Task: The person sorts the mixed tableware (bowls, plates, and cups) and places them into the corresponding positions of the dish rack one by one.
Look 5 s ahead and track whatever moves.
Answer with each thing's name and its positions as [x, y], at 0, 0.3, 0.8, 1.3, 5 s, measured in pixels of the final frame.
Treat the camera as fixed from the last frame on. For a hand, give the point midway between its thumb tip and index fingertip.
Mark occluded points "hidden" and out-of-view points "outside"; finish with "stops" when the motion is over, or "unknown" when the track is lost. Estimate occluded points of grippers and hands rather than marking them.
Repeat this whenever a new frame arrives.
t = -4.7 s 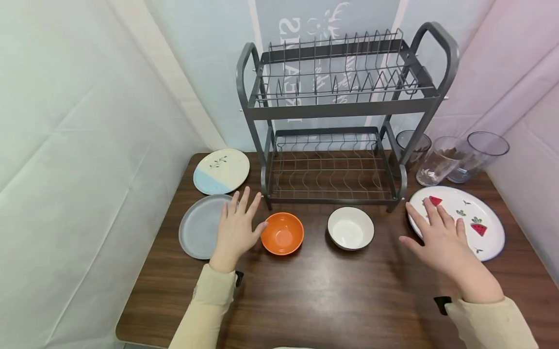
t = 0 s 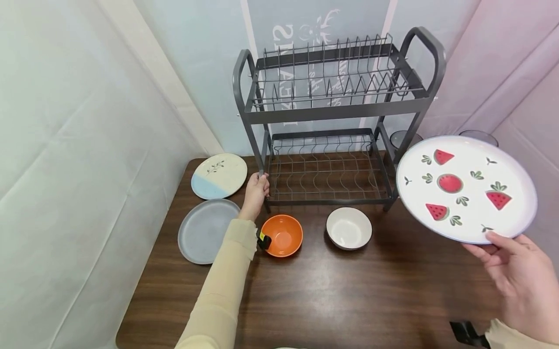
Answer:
white plate with watermelon pattern: [466, 189] [461, 178] [462, 162] [455, 150] hidden
right hand: [501, 224] [497, 218] [498, 202] [493, 189] unknown

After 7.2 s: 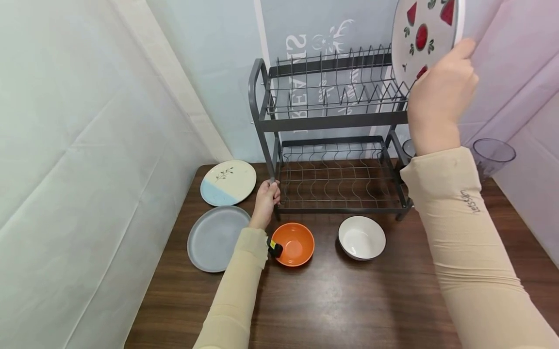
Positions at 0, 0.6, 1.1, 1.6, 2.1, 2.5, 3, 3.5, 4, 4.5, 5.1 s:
left hand: [281, 183] [280, 183] [280, 183] [280, 183] [281, 184] [281, 183] [280, 183] [280, 182] [280, 183] [280, 183] [255, 196]
right hand: [463, 50] [462, 51] [466, 44] [465, 43] [454, 51] [461, 72] [465, 124] [443, 159] [433, 148] [425, 141] [426, 142]

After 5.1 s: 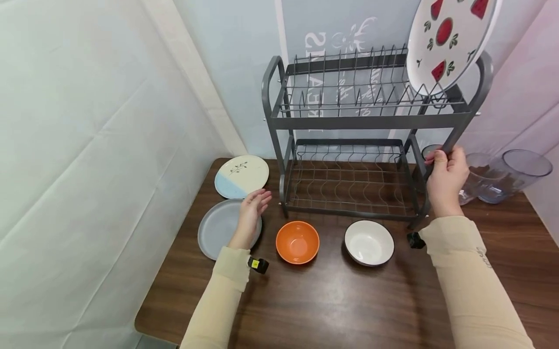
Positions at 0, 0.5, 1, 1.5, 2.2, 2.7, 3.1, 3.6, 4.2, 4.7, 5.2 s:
gray plate: [228, 229] [228, 229] [228, 229] [229, 230] [231, 230] [236, 229] [237, 229] [240, 225] [251, 214] [256, 208] [260, 207]
left hand: [265, 192] [216, 222] [198, 246] [203, 255] [206, 252] [217, 254] [220, 257] [223, 253] [232, 243] [236, 237] [240, 235]

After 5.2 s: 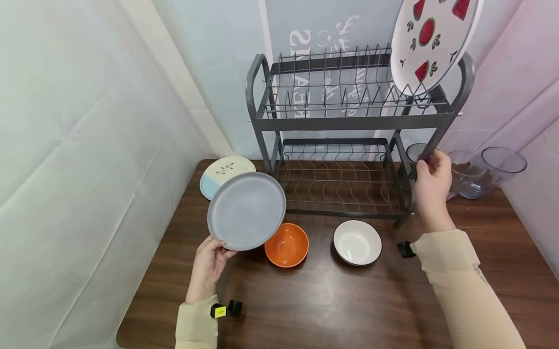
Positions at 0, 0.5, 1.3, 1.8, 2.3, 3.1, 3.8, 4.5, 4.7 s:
gray plate: [246, 211] [254, 209] [275, 204] [299, 200] [311, 198] [323, 200] [342, 193] [353, 185] [354, 185]
left hand: [227, 239] [234, 238] [251, 229] [272, 221] [283, 219] [293, 216] [268, 190] [282, 179] [283, 179]
right hand: [433, 154] [362, 201] [321, 222] [330, 223] [342, 221] [353, 222] [370, 219] [384, 214] [385, 214]

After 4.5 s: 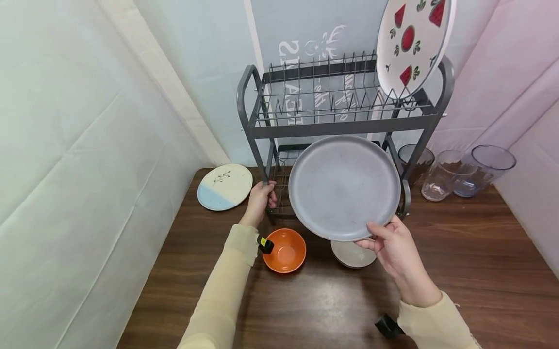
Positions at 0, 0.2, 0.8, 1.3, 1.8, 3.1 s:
gray plate: [344, 188] [345, 188] [358, 173] [364, 165] [368, 146] hidden
right hand: [375, 215] [375, 215] [388, 207] [398, 197] [407, 178] unknown

